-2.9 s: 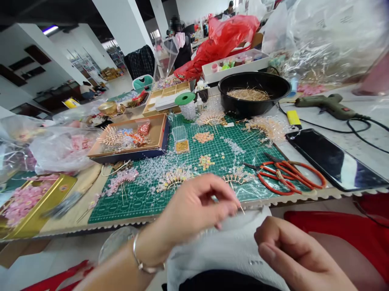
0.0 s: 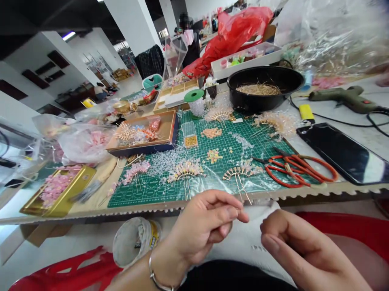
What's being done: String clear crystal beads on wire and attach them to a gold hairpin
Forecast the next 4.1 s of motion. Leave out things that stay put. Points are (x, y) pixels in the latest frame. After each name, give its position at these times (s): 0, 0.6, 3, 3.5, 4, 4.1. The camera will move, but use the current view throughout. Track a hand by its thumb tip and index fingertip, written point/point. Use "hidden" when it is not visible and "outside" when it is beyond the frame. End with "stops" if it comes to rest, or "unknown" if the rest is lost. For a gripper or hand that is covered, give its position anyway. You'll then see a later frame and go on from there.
thin wire with crystal beads: (259, 246) (237, 290) (261, 243) (243, 285) outside outside
small pale yellow bead: hidden hidden hidden (227, 245) (224, 266) (222, 259)
left hand: (243, 211)/(242, 210) (226, 267)/(223, 258) (224, 149)/(227, 153) (228, 245)/(230, 244) (226, 264)/(228, 265) (221, 254)/(227, 258)
right hand: (258, 237)/(272, 262) (238, 269)/outside (251, 215)/(264, 238) (247, 257)/(261, 281) (240, 266)/outside (239, 261)/(250, 283)

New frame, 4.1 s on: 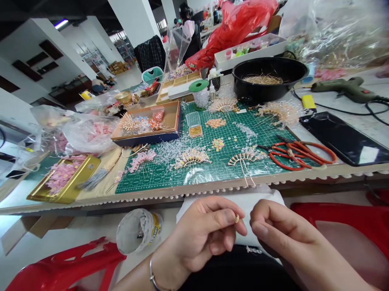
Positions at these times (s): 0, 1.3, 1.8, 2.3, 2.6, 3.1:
thin wire with crystal beads: (253, 248) hidden hidden (256, 213) (249, 219) (246, 234)
left hand: (237, 213)/(241, 219) (197, 127)/(198, 128) (201, 129)/(200, 124) (205, 116)/(204, 119) (237, 196)/(231, 201) (240, 222)/(235, 222)

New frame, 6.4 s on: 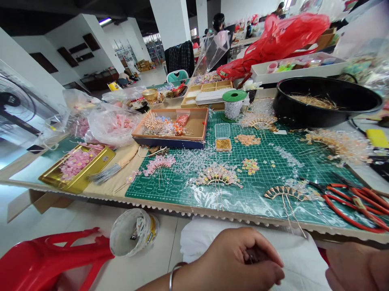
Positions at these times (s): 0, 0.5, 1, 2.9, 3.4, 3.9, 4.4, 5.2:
thin wire with crystal beads: (253, 258) (262, 261) (271, 286) outside outside outside outside outside
left hand: outside/(280, 271) (306, 284)/(279, 263) outside/(294, 289) outside outside outside outside outside

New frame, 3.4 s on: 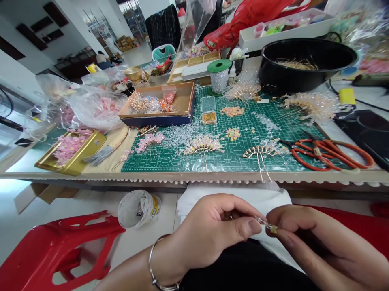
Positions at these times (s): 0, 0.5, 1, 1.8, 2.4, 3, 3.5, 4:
thin wire with crystal beads: (266, 226) (266, 228) (257, 222) (246, 217) (247, 226) (248, 237) (255, 236) (250, 231)
left hand: (278, 229)/(269, 229) (275, 230)/(268, 230) (260, 217)/(267, 222) (244, 204)/(247, 211) (255, 228)/(256, 227) (259, 227)/(254, 235) (262, 228)/(258, 236) (259, 222)/(252, 229)

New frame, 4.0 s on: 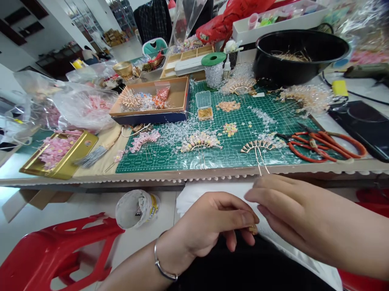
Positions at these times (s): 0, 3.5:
thin wire with crystal beads: (253, 228) (293, 157)
left hand: (263, 219)/(255, 225) (277, 156)/(275, 153)

